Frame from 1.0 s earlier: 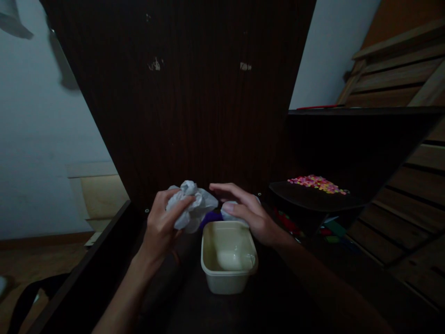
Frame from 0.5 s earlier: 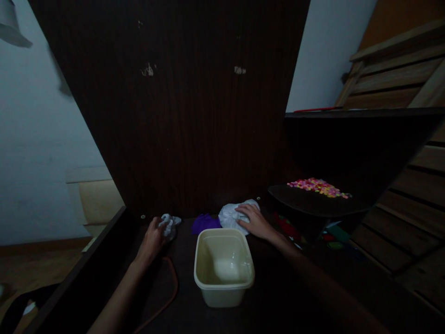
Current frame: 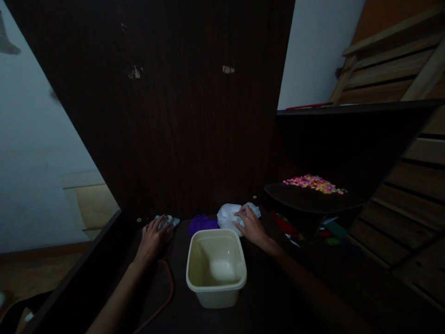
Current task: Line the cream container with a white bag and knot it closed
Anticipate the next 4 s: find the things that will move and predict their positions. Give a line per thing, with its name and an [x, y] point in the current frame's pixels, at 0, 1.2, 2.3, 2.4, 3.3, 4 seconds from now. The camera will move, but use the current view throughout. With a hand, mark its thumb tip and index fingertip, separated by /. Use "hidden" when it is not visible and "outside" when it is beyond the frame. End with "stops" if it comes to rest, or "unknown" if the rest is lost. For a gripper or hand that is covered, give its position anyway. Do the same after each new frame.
crumpled empty white plastic bag: [165, 224] [154, 228] stops
white plastic bag with paper scraps: [235, 218] [259, 229] [214, 255] [216, 253] [214, 255] [214, 256]
left hand: [163, 233]/[172, 224] [176, 238]/[179, 236] [222, 253]/[220, 223] [223, 256]/[221, 224] [210, 233]/[205, 235] [202, 233]/[198, 238]
right hand: [236, 222]/[234, 216] [267, 209]/[261, 207] [215, 226]/[212, 220] [216, 226]/[212, 219] [214, 221]/[208, 220] [210, 235]/[207, 234]

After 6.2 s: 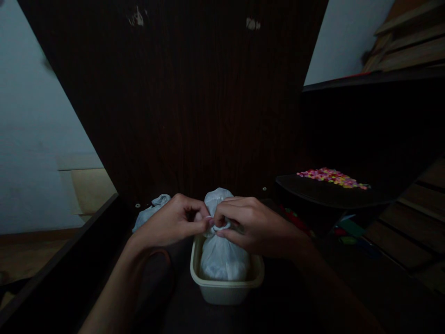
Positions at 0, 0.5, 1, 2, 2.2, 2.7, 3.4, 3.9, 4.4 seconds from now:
left hand: [211, 224]/[205, 232] [214, 223]/[208, 232] [214, 227]/[209, 233] [214, 222]/[209, 228] [215, 225]/[210, 232] [217, 223]/[209, 232] [215, 218]/[210, 227] [223, 224]/[215, 229] [205, 224]/[205, 222]
right hand: [219, 232]/[220, 233] [217, 238]/[226, 231] [228, 238]/[237, 244] [230, 244]/[238, 242] [219, 248]/[223, 234] [233, 254]/[238, 248] [241, 241]/[254, 244] [225, 229]/[227, 231] [242, 233]/[251, 246]

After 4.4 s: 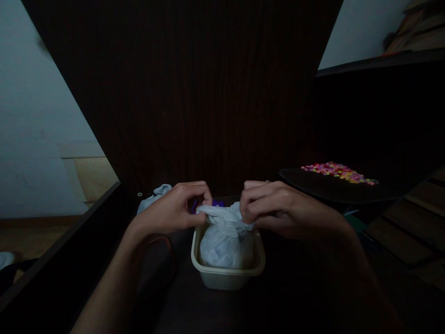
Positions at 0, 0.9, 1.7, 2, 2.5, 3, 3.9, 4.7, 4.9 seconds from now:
white plastic bag with paper scraps: [226, 238] [227, 208] [231, 187] [232, 179] [232, 187] hidden [252, 220] [226, 241] [230, 258]
left hand: [207, 213]/[207, 211] [215, 193]/[224, 168] [208, 182]/[209, 157] [202, 169]/[145, 109] [167, 113]/[155, 114] unknown
right hand: [245, 223]/[254, 235] [238, 167]/[237, 168] [262, 155]/[253, 168] [271, 142]/[258, 152] [258, 201]/[260, 187] [255, 151]/[233, 147] [330, 155]/[311, 144] outside [254, 262]/[236, 270]

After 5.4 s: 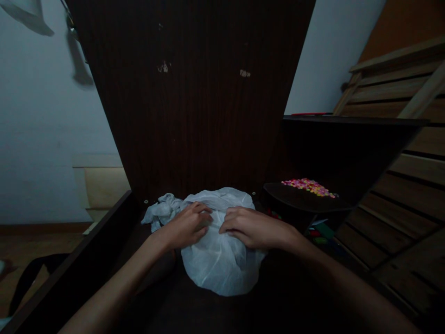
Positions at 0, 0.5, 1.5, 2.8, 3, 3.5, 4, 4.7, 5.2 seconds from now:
white plastic bag with paper scraps: [221, 243] [221, 250] [210, 235] [214, 253] [214, 254] [216, 254] [216, 255] [217, 255] [219, 260]
left hand: [205, 229]/[212, 226] [209, 235]/[220, 231] [189, 219]/[188, 222] [182, 255]/[183, 262] [184, 243]/[186, 228] [211, 268]/[204, 221] [200, 282]/[195, 222] [214, 268]/[207, 221] [198, 299]/[195, 250]
right hand: [229, 234]/[218, 238] [232, 237]/[219, 238] [250, 233]/[253, 240] [249, 239]/[245, 244] [242, 232]/[242, 216] [228, 275]/[222, 222] [242, 282]/[235, 218] [235, 269]/[229, 217] [245, 262]/[241, 252]

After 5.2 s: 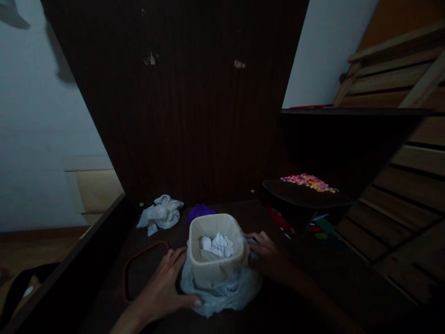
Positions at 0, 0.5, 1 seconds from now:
white plastic bag with paper scraps: [219, 263] [217, 252] [214, 253]
left hand: [197, 306]/[194, 253] [182, 264]/[182, 265] [187, 255]/[173, 263]
right hand: [246, 263]/[241, 253] [255, 240]/[253, 241] [243, 232]/[250, 233]

